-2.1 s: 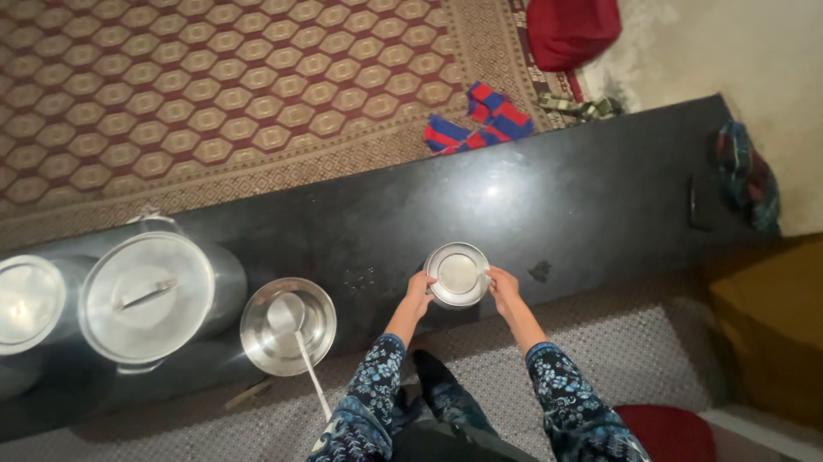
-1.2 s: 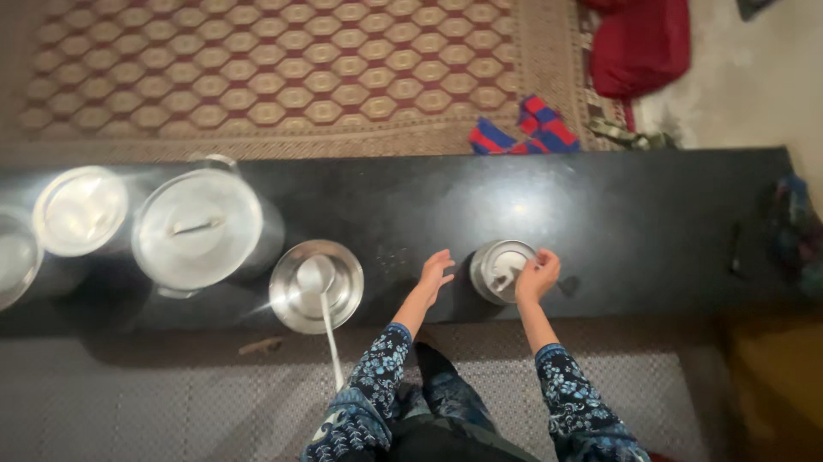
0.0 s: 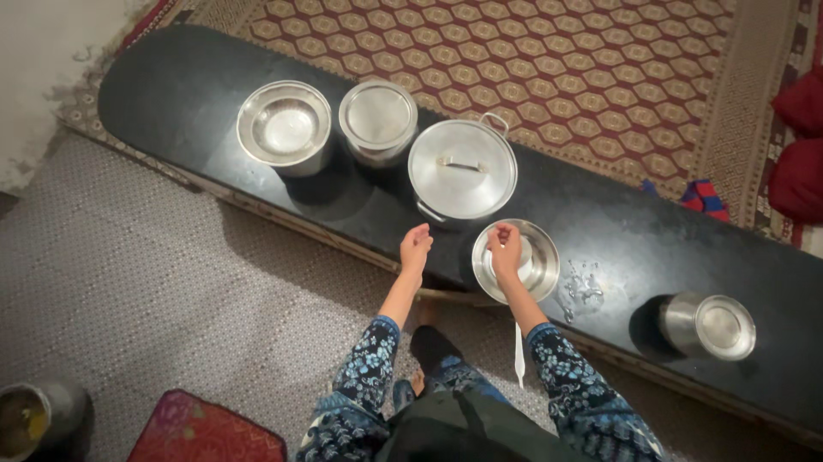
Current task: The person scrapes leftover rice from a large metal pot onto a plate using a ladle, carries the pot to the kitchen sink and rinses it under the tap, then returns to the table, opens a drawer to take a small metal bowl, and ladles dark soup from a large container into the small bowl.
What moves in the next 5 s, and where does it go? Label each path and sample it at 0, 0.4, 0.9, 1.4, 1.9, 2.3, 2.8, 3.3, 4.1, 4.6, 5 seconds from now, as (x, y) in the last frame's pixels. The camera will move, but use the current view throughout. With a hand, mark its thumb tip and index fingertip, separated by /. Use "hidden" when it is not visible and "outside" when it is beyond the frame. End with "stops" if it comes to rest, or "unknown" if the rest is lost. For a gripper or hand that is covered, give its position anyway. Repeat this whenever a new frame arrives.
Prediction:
large round metal pot lid: (462, 168) (462, 168) (460, 167) (469, 150) (534, 149) (575, 197) (629, 241) (628, 254) (612, 265) (610, 267) (617, 264)
left hand: (431, 237)/(427, 224) (432, 191)/(431, 178) (418, 165)/(421, 157) (417, 134)/(421, 123) (469, 158)/(476, 152) (506, 185)/(519, 189) (564, 225)/(568, 219) (581, 239)/(580, 230) (570, 256)/(566, 246) (565, 259)/(558, 238) (559, 248)/(553, 224)
right hand: (490, 230)/(497, 224) (476, 185)/(485, 173) (461, 175)/(460, 158) (473, 161)/(475, 147) (537, 159)/(546, 150) (576, 197)/(572, 186) (659, 269)/(647, 254) (636, 295)/(643, 291) (621, 302)/(627, 299) (620, 303)/(625, 306) (608, 291)/(623, 290)

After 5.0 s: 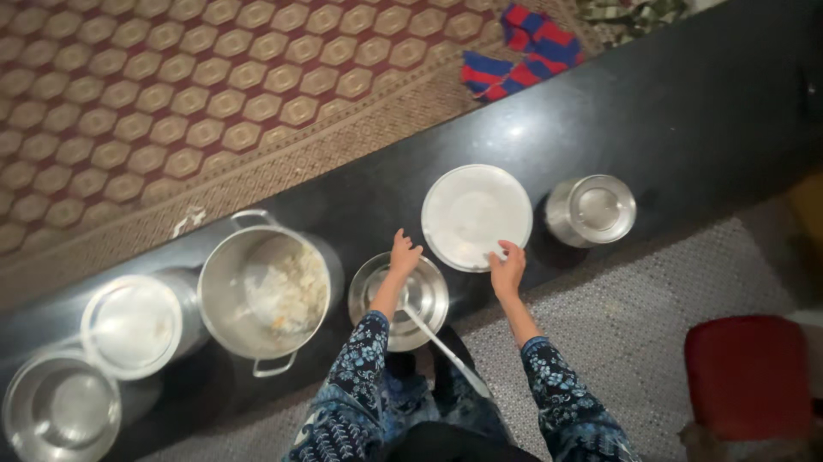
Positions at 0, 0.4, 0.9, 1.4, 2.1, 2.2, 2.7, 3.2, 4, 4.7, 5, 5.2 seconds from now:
long-handled metal ladle: (422, 326) (418, 320) (395, 321) (419, 311) (421, 318) (422, 316) (398, 267) (307, 278) (315, 257) (305, 301) (319, 298) (295, 287)
left hand: (422, 243)/(401, 221) (342, 278)/(342, 268) (251, 334)/(246, 318) (288, 337)/(287, 322) (408, 315)/(412, 307) (411, 313)/(415, 304) (392, 272)/(400, 262) (295, 260)/(301, 252) (230, 330)/(198, 311) (241, 324)/(208, 304) stops
right hand: (490, 250)/(500, 239) (408, 301)/(414, 298) (341, 295)/(349, 287) (404, 296)/(412, 283) (418, 315)/(418, 307) (421, 315)/(420, 307) (400, 270)/(399, 261) (317, 289)/(322, 290) (330, 265)/(328, 254) (319, 306)/(303, 298) (330, 294)/(323, 295) (311, 287)/(299, 277)

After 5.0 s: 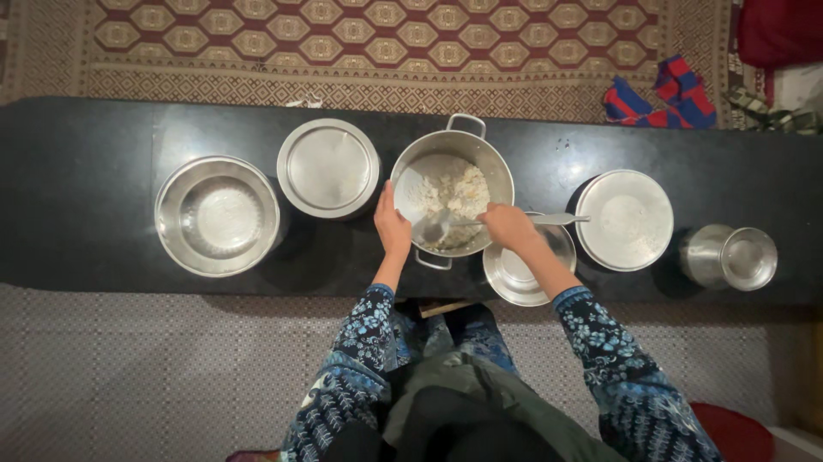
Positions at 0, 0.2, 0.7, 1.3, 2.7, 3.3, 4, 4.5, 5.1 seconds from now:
long-handled metal ladle: (484, 222) (476, 201) (450, 198) (505, 226) (465, 195) (495, 214) (472, 189) (508, 224) (482, 204)
right hand: (492, 223)/(480, 221) (485, 208)/(474, 195) (460, 204)/(450, 198) (509, 229)/(509, 230) (477, 203)/(461, 190) (494, 218)/(484, 212) (469, 193)/(457, 180) (511, 226)/(508, 223) (483, 206)/(473, 192)

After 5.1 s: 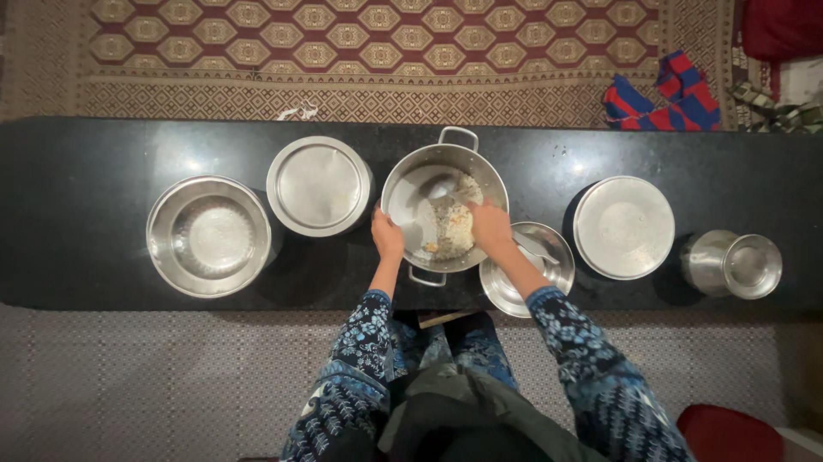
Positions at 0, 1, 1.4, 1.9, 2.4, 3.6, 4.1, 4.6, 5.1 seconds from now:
long-handled metal ladle: (478, 217) (490, 209) (501, 237) (521, 212) (515, 217) (449, 230) (483, 238) (511, 263) (550, 297)
large two-handled metal pot: (445, 208) (444, 209) (445, 208) (458, 211) (458, 204) (463, 208) (462, 216) (465, 223) (467, 226)
left hand: (387, 217)/(381, 198) (388, 221)/(380, 197) (389, 218)/(381, 194) (404, 201)/(408, 172) (414, 185)/(430, 155) (424, 196)/(439, 167) (423, 200)/(440, 171) (430, 211)/(446, 182) (437, 222)/(454, 190)
right hand: (480, 220)/(469, 205) (494, 217)/(492, 212) (499, 252)/(499, 253) (528, 222)/(516, 207) (530, 221)/(516, 212) (465, 243)/(453, 230) (498, 255)/(488, 240) (526, 281)/(516, 269) (563, 318)/(554, 304)

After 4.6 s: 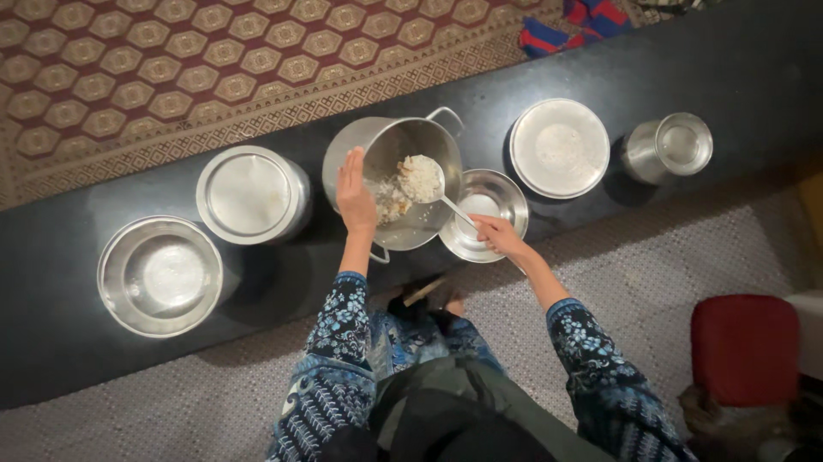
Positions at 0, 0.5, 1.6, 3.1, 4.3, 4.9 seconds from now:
long-handled metal ladle: (460, 213) (507, 234) (544, 235) (427, 224) (420, 229) (496, 234)
left hand: (358, 184)/(359, 150) (369, 192)/(370, 156) (373, 193)/(375, 160) (358, 175)/(367, 143) (366, 181)/(375, 147) (371, 180)/(382, 147)
right hand: (478, 225)/(468, 218) (524, 248)/(514, 239) (550, 244)/(548, 229) (438, 229)/(432, 226) (434, 239)/(420, 226) (513, 254)/(502, 241)

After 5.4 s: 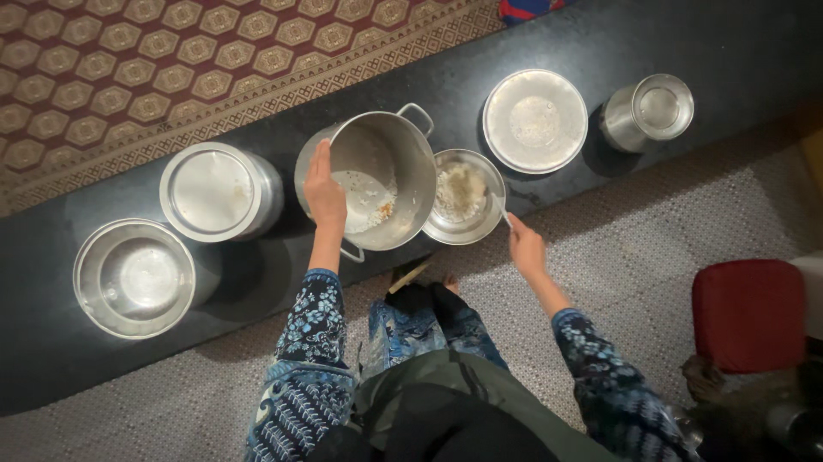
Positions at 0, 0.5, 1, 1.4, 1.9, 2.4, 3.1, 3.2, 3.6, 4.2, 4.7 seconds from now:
long-handled metal ladle: (507, 219) (506, 222) (459, 208) (396, 185) (367, 177) (392, 181) (402, 174) (404, 160) (405, 163) (408, 155) (405, 143)
large two-handled metal pot: (366, 181) (359, 181) (356, 182) (347, 179) (340, 172) (341, 170) (347, 172) stops
left hand: (327, 177)/(326, 139) (325, 173)/(326, 137) (319, 176)/(321, 140) (298, 176)/(297, 139) (288, 163)/(284, 130) (291, 155)/(293, 121) (308, 154)/(313, 123) (312, 156)/(314, 124) (309, 150)/(315, 120) (314, 151)/(320, 122) (323, 156)/(330, 123)
right hand: (513, 228)/(509, 210) (514, 241)/(511, 220) (477, 223)/(468, 206) (407, 193)/(399, 185) (371, 177)/(367, 170) (398, 180)/(387, 182) (404, 176)/(393, 174) (407, 168)/(393, 162) (412, 166)/(398, 162) (421, 160)/(410, 147) (417, 152)/(402, 135)

